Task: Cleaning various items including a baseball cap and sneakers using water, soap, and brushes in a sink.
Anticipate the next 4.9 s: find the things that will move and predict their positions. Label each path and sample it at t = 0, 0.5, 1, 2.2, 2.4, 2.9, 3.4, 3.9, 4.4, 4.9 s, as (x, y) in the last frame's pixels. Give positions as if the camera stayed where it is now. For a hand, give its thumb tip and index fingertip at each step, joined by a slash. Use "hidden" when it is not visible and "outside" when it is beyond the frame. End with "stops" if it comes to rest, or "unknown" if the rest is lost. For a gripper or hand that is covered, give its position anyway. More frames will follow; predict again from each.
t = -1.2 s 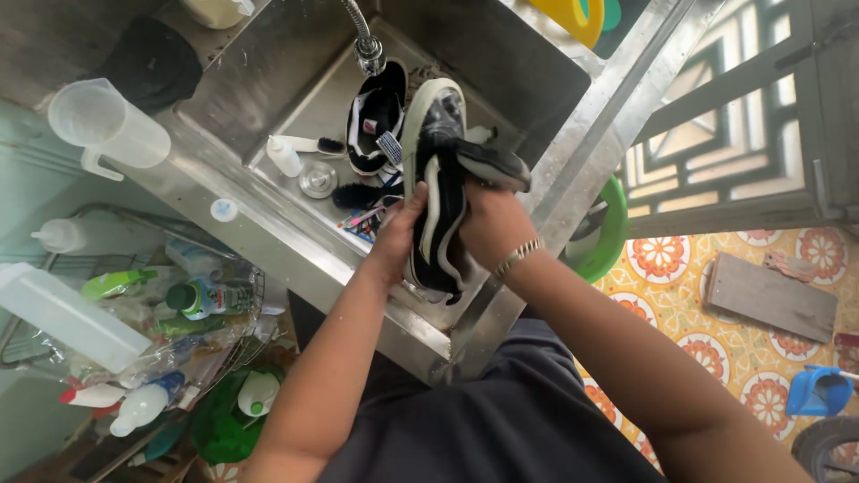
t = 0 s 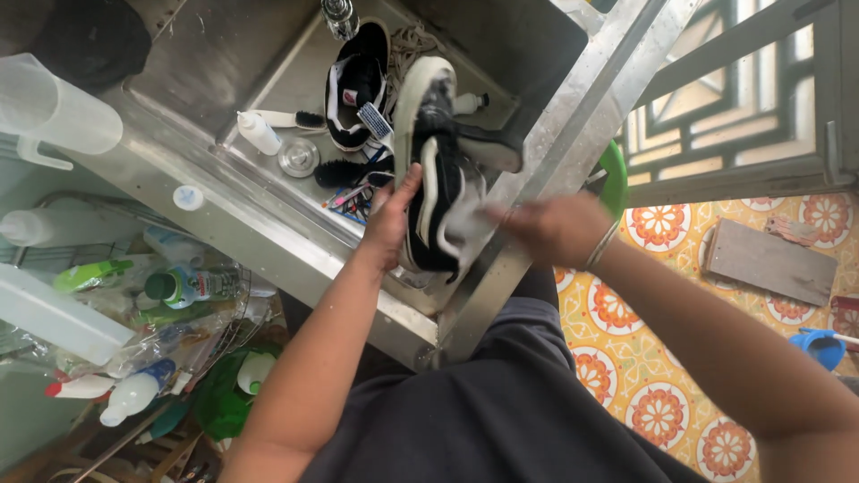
black sneaker with white stripe: (432, 172) (358, 137) (357, 138) (425, 177) (430, 179) (431, 176) (433, 181) stops
white oval-headed scrub brush: (472, 215) (445, 156) (450, 174) (478, 206) (452, 251) (481, 177) (455, 244) (469, 230) (479, 186) (455, 252)
left hand: (412, 168)/(434, 172) (322, 152)/(360, 133) (318, 148)/(350, 127) (406, 179)/(430, 178) (409, 179)/(433, 183) (408, 178)/(438, 188) (410, 182)/(438, 187) stops
right hand: (515, 231)/(481, 209) (464, 170)/(460, 162) (463, 179)/(466, 170) (489, 229)/(490, 214) (469, 243)/(459, 228) (485, 201)/(499, 194) (485, 252)/(473, 232) (496, 239)/(492, 219) (485, 214)/(484, 200) (479, 255)/(470, 240)

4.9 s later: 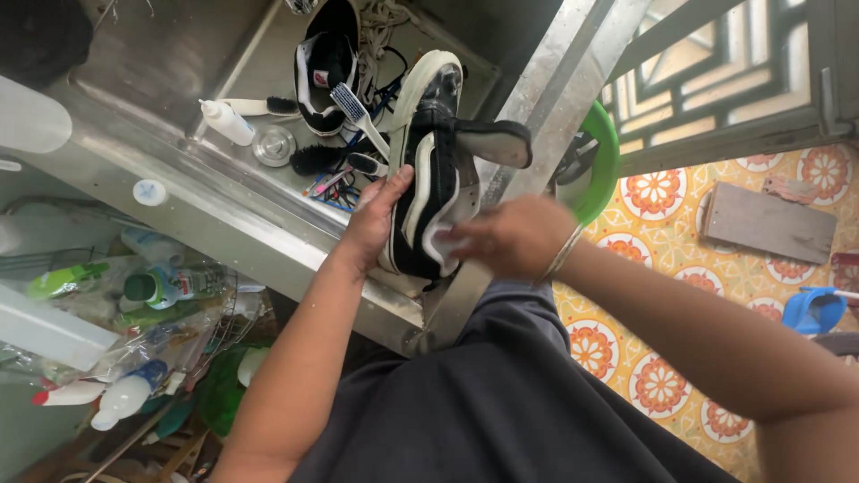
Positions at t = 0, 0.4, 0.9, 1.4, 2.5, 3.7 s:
white oval-headed scrub brush: (450, 239) (486, 188) (456, 241) (482, 171) (472, 222) (477, 262)
left hand: (404, 171)/(431, 177) (409, 176)/(433, 181) (405, 173)/(429, 177) (406, 172)/(433, 179) (405, 174)/(430, 176) (420, 181)/(422, 153)
right hand: (474, 240)/(464, 225) (489, 222)/(486, 200) (484, 245)/(478, 226) (478, 211)/(469, 200) (487, 244)/(481, 218) (493, 286)/(491, 263)

